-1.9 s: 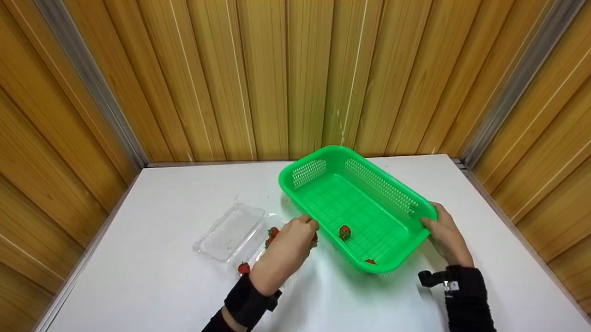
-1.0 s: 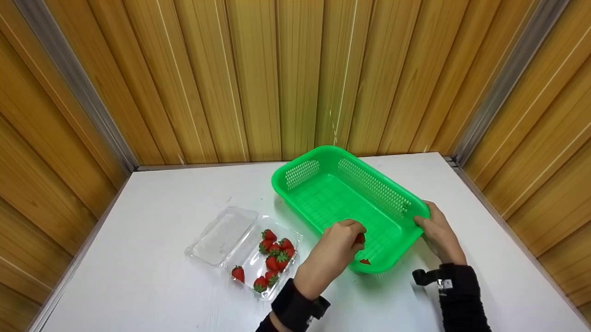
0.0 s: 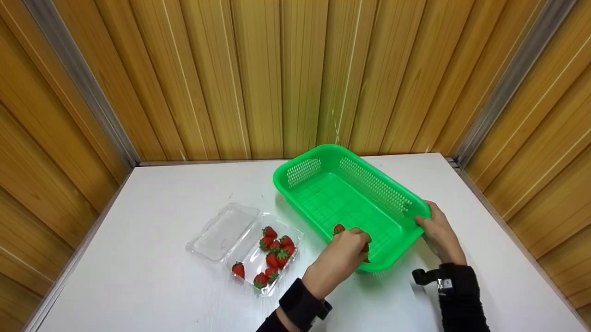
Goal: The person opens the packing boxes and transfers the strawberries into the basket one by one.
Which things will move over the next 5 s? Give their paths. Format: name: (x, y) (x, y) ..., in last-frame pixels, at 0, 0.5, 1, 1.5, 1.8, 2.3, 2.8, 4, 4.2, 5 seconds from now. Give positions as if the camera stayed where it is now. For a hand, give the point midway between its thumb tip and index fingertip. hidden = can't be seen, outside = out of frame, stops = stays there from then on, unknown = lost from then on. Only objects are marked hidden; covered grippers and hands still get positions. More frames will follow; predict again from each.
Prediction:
red strawberry: (365, 248) (354, 246) (342, 243) stops
red strawberry: (238, 269) (238, 269) (238, 269) hidden hidden hidden hidden hidden hidden (274, 234)
left hand: (370, 256) (373, 252) (324, 247) (264, 270) (265, 274) (262, 267) (255, 271) (255, 267) (255, 266) (269, 247)

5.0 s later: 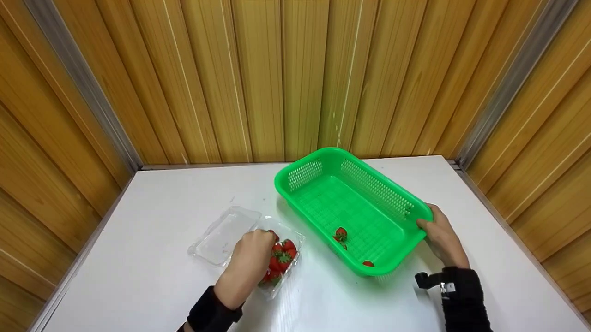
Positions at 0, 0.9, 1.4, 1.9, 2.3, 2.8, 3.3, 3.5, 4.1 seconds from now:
red strawberry: (276, 238) (319, 240) (345, 237) (363, 241) (366, 243) (364, 247) (363, 252) stops
left hand: (271, 250) (317, 246) (341, 243) (364, 243) (368, 246) (368, 248) (336, 241) (305, 246) (277, 251)

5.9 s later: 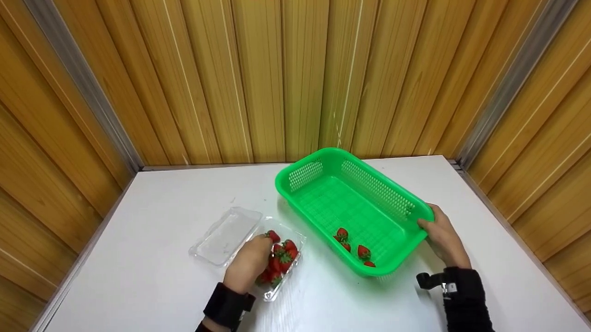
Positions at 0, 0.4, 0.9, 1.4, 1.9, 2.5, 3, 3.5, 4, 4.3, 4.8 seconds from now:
red strawberry: hidden hidden hidden (267, 250) (269, 244) (286, 236) (321, 224) (356, 229) (363, 236) (363, 238) (361, 242)
left hand: (273, 256) (275, 250) (275, 251) (270, 253) (272, 247) (287, 242) (324, 231) (359, 237) (364, 242) (365, 244) (360, 246)

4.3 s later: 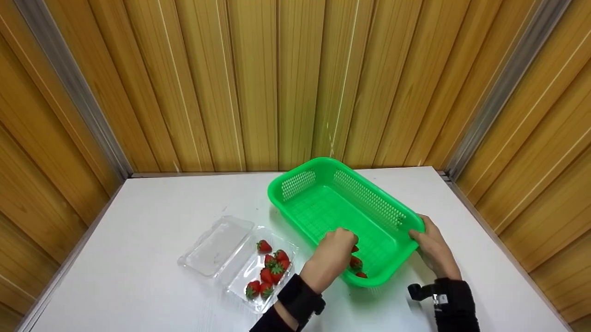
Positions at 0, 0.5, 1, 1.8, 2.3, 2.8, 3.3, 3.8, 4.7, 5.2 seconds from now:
red strawberry: (355, 248) (353, 252) (355, 259) (352, 270) stops
red strawberry: (277, 272) (277, 272) (277, 272) (277, 272) (277, 272) (277, 272) (275, 274) hidden hidden (259, 255)
left hand: (357, 255) (352, 257) (357, 260) (313, 253) (273, 272) (276, 281) (271, 275) (262, 271) (261, 266) (263, 265)

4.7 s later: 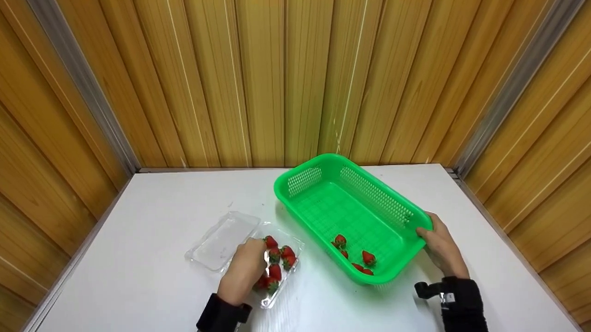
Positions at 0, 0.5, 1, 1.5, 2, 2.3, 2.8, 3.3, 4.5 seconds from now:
red strawberry: hidden (266, 251) (272, 248) (279, 244) (292, 239) hidden hidden hidden hidden
left hand: (267, 262) (270, 260) (278, 259) (283, 254) (289, 246) (306, 242) (338, 241) (355, 239) (372, 258)

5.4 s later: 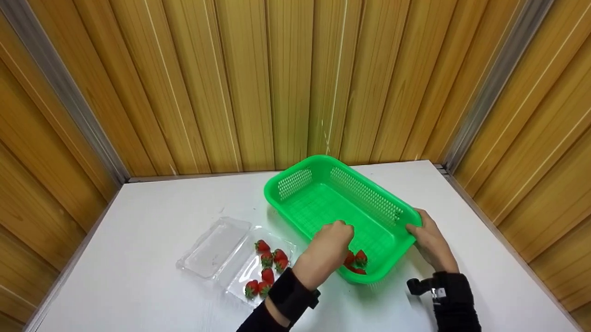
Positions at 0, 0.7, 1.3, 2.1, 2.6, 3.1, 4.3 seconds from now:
red strawberry: (268, 276) (268, 276) hidden hidden (260, 266) (259, 265) (270, 247)
left hand: (346, 248) (273, 263) (277, 278) (270, 275) (265, 273) (266, 271) (274, 255)

